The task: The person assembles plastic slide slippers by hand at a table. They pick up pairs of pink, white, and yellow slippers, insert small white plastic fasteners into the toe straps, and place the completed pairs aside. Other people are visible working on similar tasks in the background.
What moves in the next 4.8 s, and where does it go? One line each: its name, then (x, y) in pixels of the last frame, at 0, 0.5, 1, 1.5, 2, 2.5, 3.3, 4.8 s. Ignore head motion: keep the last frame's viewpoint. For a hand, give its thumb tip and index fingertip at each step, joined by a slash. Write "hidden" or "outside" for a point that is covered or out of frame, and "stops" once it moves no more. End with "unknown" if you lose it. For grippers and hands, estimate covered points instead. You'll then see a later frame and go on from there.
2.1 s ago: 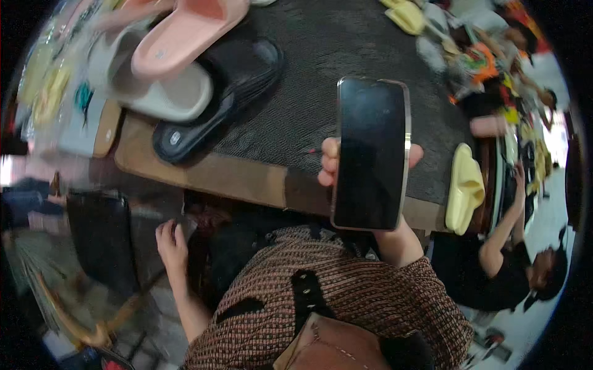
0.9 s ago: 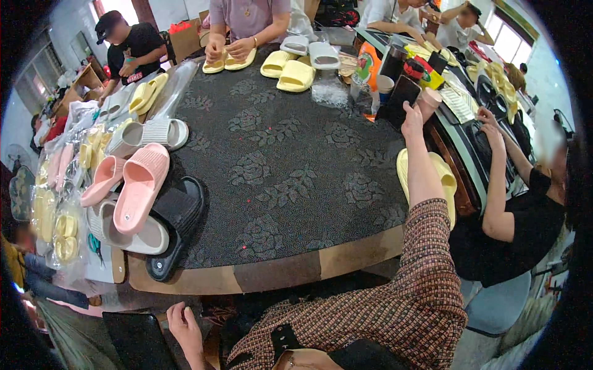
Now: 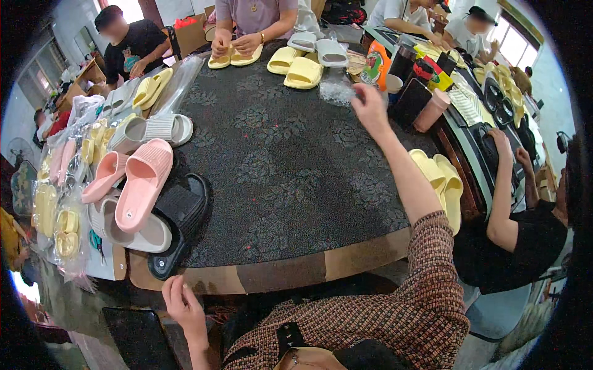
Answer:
clear bag of plastic fasteners: (336, 89) (332, 83) (343, 123) (342, 137) (341, 132) stops
pink slipper: (145, 185) (145, 185) (145, 185) (145, 185) (148, 180) (139, 144) (352, 210) (355, 181)
pink slipper: (105, 177) (105, 177) (105, 177) (105, 177) (101, 177) (102, 173) (288, 179) (317, 225)
left hand: (184, 286)/(180, 277) (204, 269)/(201, 258) (206, 266)/(202, 256) (164, 265)/(157, 257) (130, 170)/(119, 163) (108, 137)/(115, 128) (257, 179)/(250, 160) (214, 252)/(210, 237)
right hand: (351, 98)/(355, 86) (332, 91)/(333, 86) (350, 149)/(348, 135) (362, 164)/(362, 142) (294, 227)/(284, 216) (286, 239)/(272, 212) (362, 247)/(366, 208) (351, 221)/(352, 214)

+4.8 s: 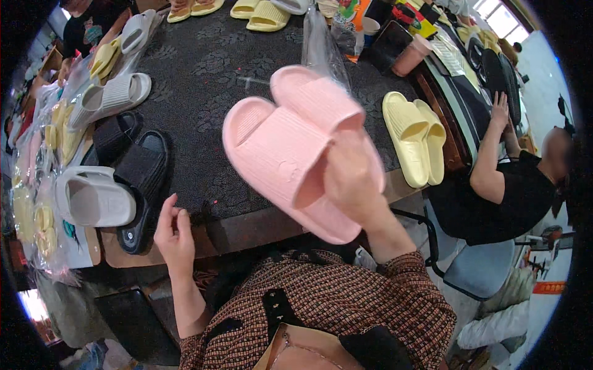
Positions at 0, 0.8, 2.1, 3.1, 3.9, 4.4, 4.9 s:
pink slipper: (329, 118) (447, 120) stops
pink slipper: (287, 169) (399, 110) (374, 107) stops
white slipper: (88, 195) (87, 196) (184, 174) (210, 174) (214, 171) (257, 155) (434, 96)
white slipper: (108, 202) (114, 196) (243, 146) (262, 153) (261, 150) (306, 106) (473, 104)
left hand: (181, 212)/(175, 197) (93, 219)/(83, 223) (157, 193)/(131, 169) (189, 194)/(169, 172) (192, 199)/(183, 181) (187, 203)/(180, 186) (190, 202)/(185, 185)
right hand: (327, 163)/(327, 155) (440, 99)/(439, 86) (260, 148)/(252, 112) (314, 140)/(310, 129) (243, 169)/(229, 149) (300, 147)/(299, 140) (455, 99)/(457, 93)

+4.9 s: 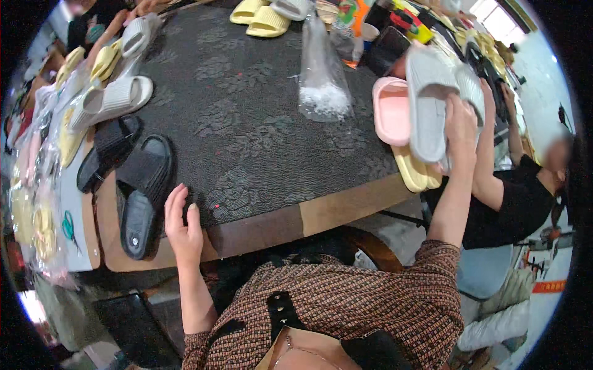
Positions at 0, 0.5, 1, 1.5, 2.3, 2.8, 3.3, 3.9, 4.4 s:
white slipper: (430, 100) (414, 107) (410, 107) (410, 107) (410, 107) (410, 107) (410, 107) hidden hidden
white slipper: (468, 106) (460, 119) (452, 132) (448, 139) (455, 130) (447, 138) (447, 138) hidden hidden
black slipper: (145, 194) (145, 194) (145, 194) (129, 176) (186, 176) (263, 192) (270, 169) (277, 151) (270, 153)
black slipper: (109, 153) (109, 153) (109, 153) (103, 150) (148, 154) (209, 187) (212, 165) (216, 191) (219, 195)
left hand: (190, 207)/(185, 191) (155, 224)/(147, 211) (127, 200)/(97, 190) (111, 167)/(99, 157) (157, 153)/(146, 159) (254, 178)/(246, 171) (239, 178)/(228, 169) (240, 202)/(232, 178) (185, 191)/(182, 180)
right hand: (450, 102)/(452, 96) (446, 115)/(448, 101) (448, 123)/(453, 114) (456, 136)/(459, 125) (429, 127)/(431, 117) (290, 167)/(286, 134) (266, 185)/(257, 156) (263, 185)/(252, 162) (255, 181)/(251, 155)

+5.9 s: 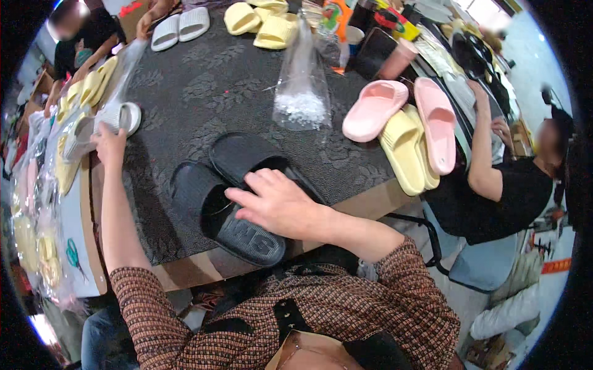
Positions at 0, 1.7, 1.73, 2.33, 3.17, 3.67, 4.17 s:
black slipper: (264, 173) (454, 141) stops
black slipper: (225, 213) (418, 98) stops
white slipper: (117, 120) (233, 262) (230, 262) (193, 231) (164, 244) (194, 214) (187, 204)
white slipper: (82, 137) (245, 179) (243, 179) (252, 154) (294, 156) (257, 167) (257, 167)
left hand: (122, 129)/(101, 121) (199, 271)/(198, 243) (199, 274)/(197, 246) (197, 271)/(193, 252) (99, 250)/(95, 228) (212, 227)/(200, 204) (264, 232)/(256, 212)
right hand: (242, 217)/(234, 192) (278, 132)/(274, 114) (275, 131)/(270, 116) (290, 121)/(279, 119) (321, 73)/(312, 64) (325, 121)/(320, 118) (321, 124)/(316, 118)

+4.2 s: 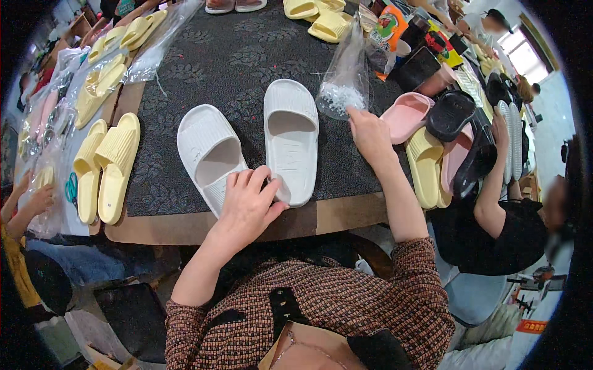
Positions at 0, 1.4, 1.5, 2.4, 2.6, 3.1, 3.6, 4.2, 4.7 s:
white slipper: (213, 159) (215, 169) (215, 169) (215, 169) (215, 169) (211, 172) (214, 171) (217, 180) (213, 184)
white slipper: (291, 142) (291, 142) (291, 142) (291, 142) (291, 142) (286, 142) (288, 142) (270, 168) (260, 176)
thin plastic loop fastener: (348, 111) (276, 221) (276, 222) (237, 257) (250, 195) (266, 178) (267, 156) (261, 149) (262, 140)
left hand: (280, 207)/(278, 184) (296, 208)/(299, 190) (293, 206)/(294, 190) (189, 204)/(190, 194) (211, 197)/(215, 186) (254, 169)/(225, 141) (255, 155)/(227, 137) (259, 164)/(237, 159) (240, 174)/(239, 170)
right hand: (354, 118)/(351, 112) (282, 229)/(284, 220) (282, 231)/(283, 220) (294, 208)/(282, 198) (294, 174)/(283, 165) (299, 136)/(288, 122) (313, 123)/(302, 111) (293, 146)/(279, 113) (283, 107)/(290, 106)

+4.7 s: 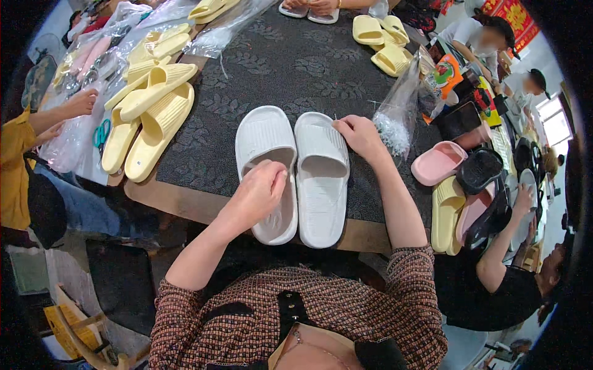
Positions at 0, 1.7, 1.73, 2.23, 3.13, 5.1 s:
thin plastic loop fastener: (310, 148) (303, 134) (303, 132) (308, 118) (298, 109) (296, 114)
left hand: (285, 173)/(283, 169) (296, 173)/(287, 150) (294, 168)/(289, 146) (301, 107)/(305, 110) (292, 106)/(297, 110) (293, 112)/(294, 113)
right hand: (336, 123)/(341, 125) (310, 85)/(306, 83) (310, 88)/(306, 85) (319, 104)/(316, 100) (303, 115)/(305, 112) (302, 118)/(303, 117)

